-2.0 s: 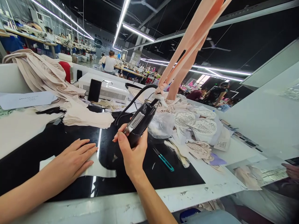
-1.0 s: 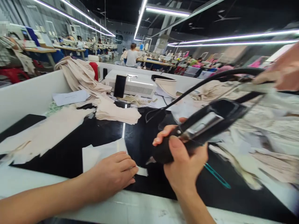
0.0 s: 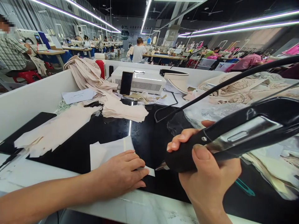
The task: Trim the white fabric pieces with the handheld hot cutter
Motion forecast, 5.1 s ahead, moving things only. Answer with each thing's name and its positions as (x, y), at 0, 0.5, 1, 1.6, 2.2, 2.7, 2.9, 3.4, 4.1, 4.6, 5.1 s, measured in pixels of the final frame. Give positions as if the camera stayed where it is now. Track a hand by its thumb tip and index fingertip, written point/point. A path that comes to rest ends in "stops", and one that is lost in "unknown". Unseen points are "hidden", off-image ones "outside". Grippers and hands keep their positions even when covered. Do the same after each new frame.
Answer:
black handheld hot cutter: (234, 137) (230, 136) (236, 146) (219, 155) (198, 139) (199, 140) (207, 142) (200, 140) (206, 144) (204, 148) (217, 152)
white fabric piece: (113, 154) (113, 153) (114, 153) (116, 154) stops
left hand: (147, 183)/(146, 173) (147, 183)/(145, 174) (147, 184)/(146, 173) (148, 182)/(141, 175) (149, 183)/(143, 176) (150, 183)/(144, 176) (149, 182)/(143, 175) (150, 183)/(144, 177) (148, 181)/(142, 175) stops
right hand: (189, 135)/(201, 124) (184, 134)/(197, 126) (190, 141)/(201, 129) (191, 147)/(206, 132) (175, 135)/(192, 120) (175, 134)/(192, 121) (183, 138)/(201, 122) (174, 134)/(190, 121) (181, 137)/(197, 124) (180, 144)/(194, 128) (188, 147)/(206, 129)

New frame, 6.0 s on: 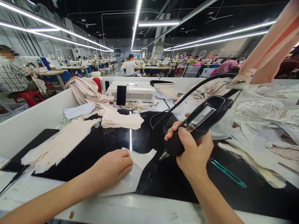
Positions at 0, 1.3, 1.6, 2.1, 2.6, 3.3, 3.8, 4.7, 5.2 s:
black handheld hot cutter: (197, 124) (178, 125) (179, 127) (177, 131) (187, 127) (180, 131) (182, 131) (186, 131) (189, 142)
white fabric piece: (131, 173) (125, 178) (124, 178) (125, 179) (126, 179) (130, 183) (128, 170) (128, 170) (128, 175)
left hand: (130, 164)/(128, 170) (145, 176)/(147, 163) (145, 176)/(147, 163) (142, 177)/(150, 160) (138, 174)/(146, 157) (135, 167)/(133, 169) (124, 164)/(132, 165) (129, 149)/(134, 150) (126, 157)/(131, 159)
right hand: (173, 123)/(183, 122) (158, 127)/(164, 126) (158, 129)/(163, 127) (154, 134)/(162, 127) (163, 128)/(171, 122) (157, 132)/(165, 124) unknown

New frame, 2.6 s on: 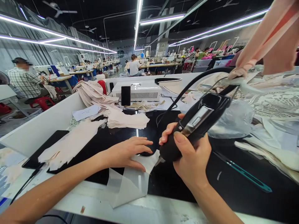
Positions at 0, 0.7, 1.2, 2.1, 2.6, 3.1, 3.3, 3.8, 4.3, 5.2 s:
black handheld hot cutter: (194, 126) (187, 130) (189, 130) (193, 129) (196, 140) (178, 125) (172, 121) (160, 112) (163, 113) (174, 116)
white fabric piece: (133, 179) (138, 184) (135, 171) (134, 171) (135, 176) (137, 177) (137, 177) (136, 180) (136, 179) (133, 179)
left hand: (145, 174)/(153, 158) (142, 168)/(140, 169) (131, 164)/(139, 165) (135, 150)/(140, 151) (133, 158)/(137, 160) (135, 162)/(139, 159) (135, 161)/(139, 160) (135, 161)/(138, 162) (134, 162)/(138, 162) (137, 163)/(139, 162)
right hand: (168, 127)/(177, 121) (162, 131)/(171, 123) unknown

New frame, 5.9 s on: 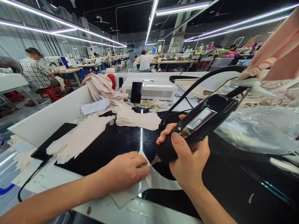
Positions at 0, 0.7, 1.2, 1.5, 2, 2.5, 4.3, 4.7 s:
black handheld hot cutter: (196, 124) (205, 131) (234, 138) (238, 144) (244, 148) (237, 142) (229, 117) (229, 117)
white fabric piece: (140, 183) (142, 183) (139, 174) (132, 165) (133, 166) (137, 170) (141, 164) (138, 116)
left hand: (144, 168)/(146, 171) (143, 169)/(149, 172) (148, 172)/(149, 174) (154, 179)/(151, 181) (155, 183)/(154, 182) (160, 189)/(161, 186) (150, 140)/(150, 142) (131, 102)/(135, 100)
right hand: (170, 128)/(179, 123) (173, 132)/(187, 124) (193, 139)/(205, 129) (196, 146)/(207, 134) (197, 145)/(209, 133) (189, 140)/(201, 130) unknown

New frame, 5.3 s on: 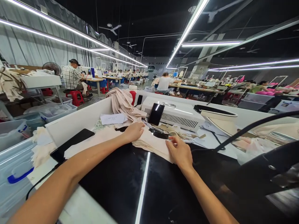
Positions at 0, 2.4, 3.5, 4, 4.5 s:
white fabric piece: hidden (141, 202) outside (141, 194) (138, 182)
left hand: (147, 132)/(145, 127) (159, 194)/(144, 190) outside/(154, 223) (122, 175)/(122, 178) outside/(157, 213)

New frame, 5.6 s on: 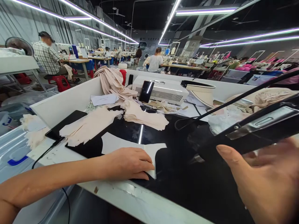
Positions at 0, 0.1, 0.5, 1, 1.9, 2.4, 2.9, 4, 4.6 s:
black handheld hot cutter: (255, 131) (253, 133) (249, 140) (218, 156) (216, 154) (216, 155) (215, 155) (234, 147) (231, 147)
left hand: (150, 180)/(151, 172) (153, 184)/(150, 175) (156, 179)/(149, 179) (153, 175)/(151, 178) (154, 171)/(155, 172) (147, 169)/(155, 176) (148, 171)/(153, 176) (144, 169)/(151, 176) (146, 170)/(150, 175)

